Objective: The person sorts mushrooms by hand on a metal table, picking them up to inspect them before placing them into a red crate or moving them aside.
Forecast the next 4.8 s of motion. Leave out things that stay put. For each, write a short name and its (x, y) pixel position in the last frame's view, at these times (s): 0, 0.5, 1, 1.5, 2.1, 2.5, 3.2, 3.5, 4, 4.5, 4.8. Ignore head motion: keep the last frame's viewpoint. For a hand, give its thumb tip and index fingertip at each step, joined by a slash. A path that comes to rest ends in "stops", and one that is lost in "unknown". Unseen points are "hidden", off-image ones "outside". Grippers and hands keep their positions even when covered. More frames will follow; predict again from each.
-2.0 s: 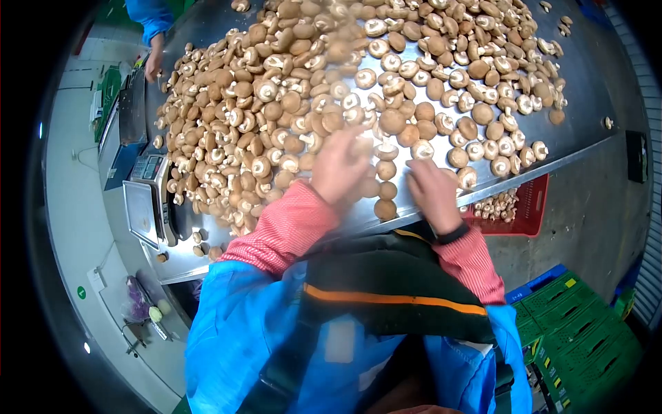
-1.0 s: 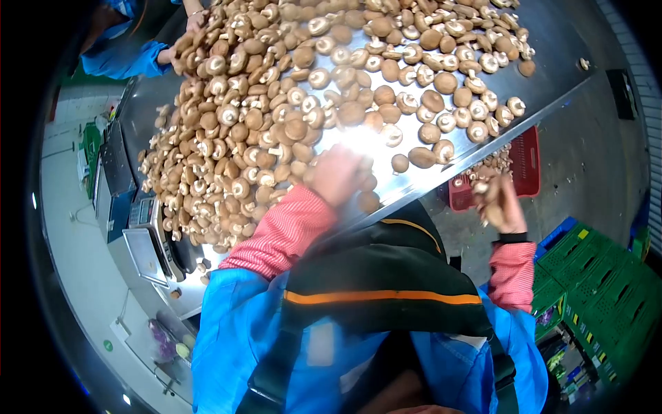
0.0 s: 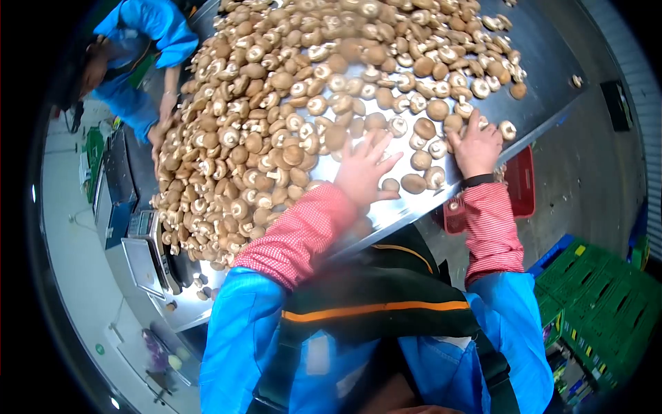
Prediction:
handful of brown mushrooms: hidden hidden hidden (240, 156) (329, 190) (399, 184) (424, 152) (514, 165) hidden hidden hidden
left hand: (393, 195)/(399, 153) (288, 202)/(278, 172) (284, 245)/(276, 229) (250, 262)/(225, 251) (244, 189)/(221, 166) (208, 184)/(199, 178) (356, 121)/(334, 106) (444, 123)/(436, 104) (414, 7)/outside outside (380, 32)/(362, 16)
right hand: (449, 132)/(476, 110) (325, 207)/(317, 187) (287, 154)/(281, 138) (238, 160)/(238, 142) (319, 182)/(322, 182) (389, 176)/(386, 171) (411, 132)/(394, 129) (514, 151)/(501, 142) (542, 111)/(548, 101) outside (394, 26)/(392, 2)

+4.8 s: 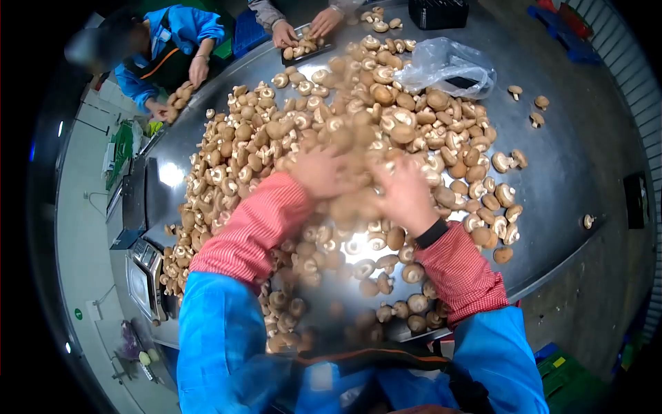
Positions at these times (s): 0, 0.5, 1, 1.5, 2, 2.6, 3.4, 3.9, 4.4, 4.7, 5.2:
handful of brown mushrooms: hidden hidden hidden hidden hidden hidden (357, 280) (378, 296) (483, 348) hidden hidden
left hand: (355, 191)/(347, 159) (299, 277)/(304, 254) (251, 278)/(239, 264) (238, 282)/(228, 270) (244, 282)/(235, 269) (288, 307)/(273, 292) (330, 251)/(327, 232) (322, 216)/(318, 206) (424, 294)/(435, 281) (437, 242)/(452, 210) (384, 228)/(384, 193)
right hand: (366, 194)/(373, 157) (337, 304)/(327, 280) (319, 240)/(316, 225) (312, 288)/(301, 261) (303, 310)/(294, 294) (273, 296)/(272, 279) (356, 259)/(346, 253) (378, 289)/(363, 257) (496, 350)/(484, 324) (503, 309)/(513, 300) (426, 193)/(445, 167)

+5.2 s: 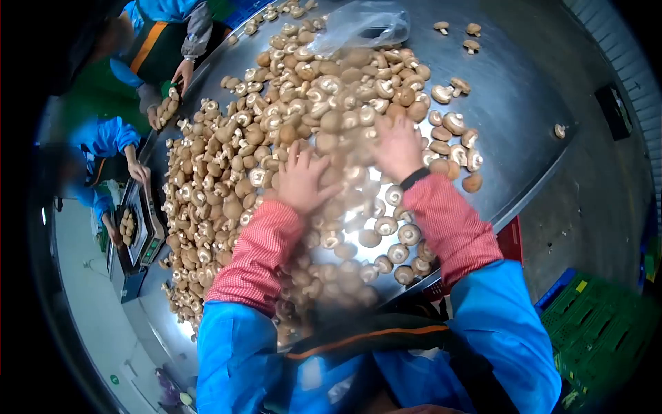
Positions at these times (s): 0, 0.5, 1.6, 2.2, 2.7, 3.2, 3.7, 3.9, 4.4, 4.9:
handful of brown mushrooms: hidden hidden hidden (276, 194) (408, 191) hidden hidden hidden hidden hidden
handful of brown mushrooms: hidden hidden hidden hidden hidden (452, 118) (511, 188) (503, 251) hidden hidden
shiitake mushroom: hidden hidden hidden hidden hidden hidden (427, 205) (482, 286) hidden hidden
left hand: (337, 188)/(328, 155) (285, 242)/(282, 225) (266, 278)/(261, 271) (287, 276)/(284, 266) (315, 244)/(328, 235) (382, 177)/(386, 164) (430, 226)/(431, 213) (462, 296)/(479, 277) (381, 232)/(377, 197) (278, 251)/(260, 226)
right hand: (366, 142)/(378, 113) (355, 264)/(348, 250) (295, 242)/(282, 231) (279, 202)/(279, 180) (412, 185)/(393, 162) (459, 122)/(458, 110) (509, 200)/(516, 179) (514, 250)/(520, 234) (445, 169)/(451, 154) (380, 260)/(380, 244)

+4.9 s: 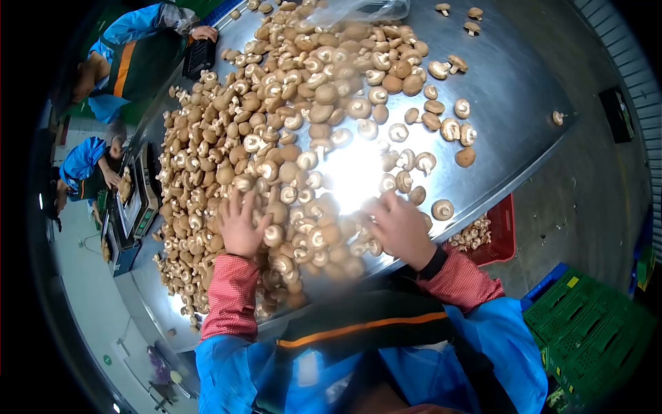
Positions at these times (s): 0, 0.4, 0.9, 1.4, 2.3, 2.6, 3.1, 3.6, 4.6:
pair of shiitake mushrooms: hidden hidden (314, 136) (318, 137) (466, 251) hidden hidden hidden hidden
left hand: (267, 216)/(251, 191) (250, 235)/(220, 215) (252, 267)/(232, 248) (261, 276)/(249, 260) (258, 232)/(252, 211) (310, 264)/(299, 238) (356, 296)/(371, 278) (323, 275)/(331, 253) (183, 239)/(169, 227)
right hand: (368, 225)/(368, 209) (378, 170)/(384, 154) (316, 137)/(309, 121) (320, 147)/(318, 125) (461, 248)/(473, 221) (388, 278)/(389, 237) (464, 245)/(480, 229) (361, 207)/(374, 185) (214, 279)/(199, 253)

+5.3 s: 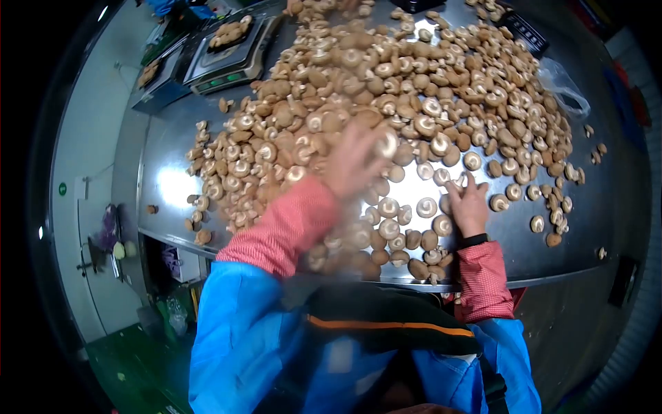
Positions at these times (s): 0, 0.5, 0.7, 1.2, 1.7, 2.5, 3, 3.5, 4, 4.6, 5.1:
large shiitake mushroom: (385, 144) (372, 223) (431, 230) hidden hidden hidden hidden hidden hidden hidden hidden
left hand: (384, 159)/(383, 137) (376, 242)/(368, 214) (397, 254)/(398, 216) (279, 179)/(264, 154) (260, 207)/(242, 188) (333, 242)/(338, 219) (319, 214)/(318, 197) (269, 199)/(260, 183) (485, 245)/(491, 231) (509, 159)/(514, 130) (518, 99)/(504, 66)
right hand: (447, 187)/(468, 172) (373, 217)/(380, 180) (422, 234)/(423, 215) (517, 297)/(518, 297) (523, 270)/(532, 261) (365, 192)/(388, 173) (371, 198)/(385, 163) (408, 229)/(408, 217) (523, 287)/(517, 284) (574, 187)/(576, 185) (550, 106)/(558, 109)

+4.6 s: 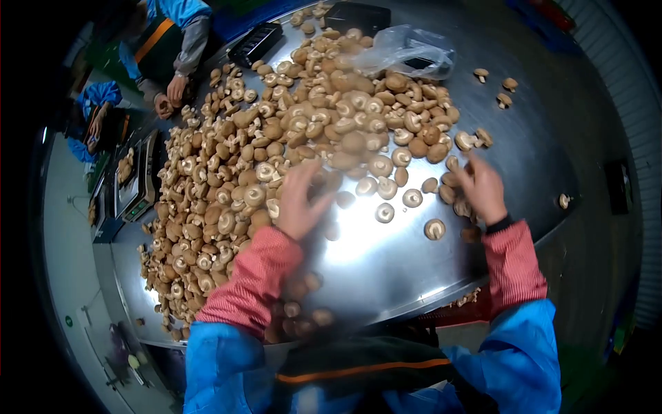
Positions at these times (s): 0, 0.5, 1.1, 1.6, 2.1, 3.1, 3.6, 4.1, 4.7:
handful of brown mushrooms: hidden hidden hidden hidden hidden (430, 191) (437, 273) hidden hidden
left hand: (332, 194)/(320, 161) (344, 108)/(320, 80) (368, 216)/(366, 178) (319, 265)/(323, 249) (321, 269)/(313, 248) (360, 177)/(353, 160) (440, 288)/(453, 256) (435, 307)/(453, 288) (384, 237)/(390, 217)
right hand: (456, 168)/(463, 160) (395, 86)/(415, 79) (388, 199)/(390, 170) (400, 259)/(399, 252) (375, 183)/(377, 171) (430, 195)/(430, 180) (442, 265)/(428, 245) (485, 289)/(484, 288) (462, 147)/(466, 141)

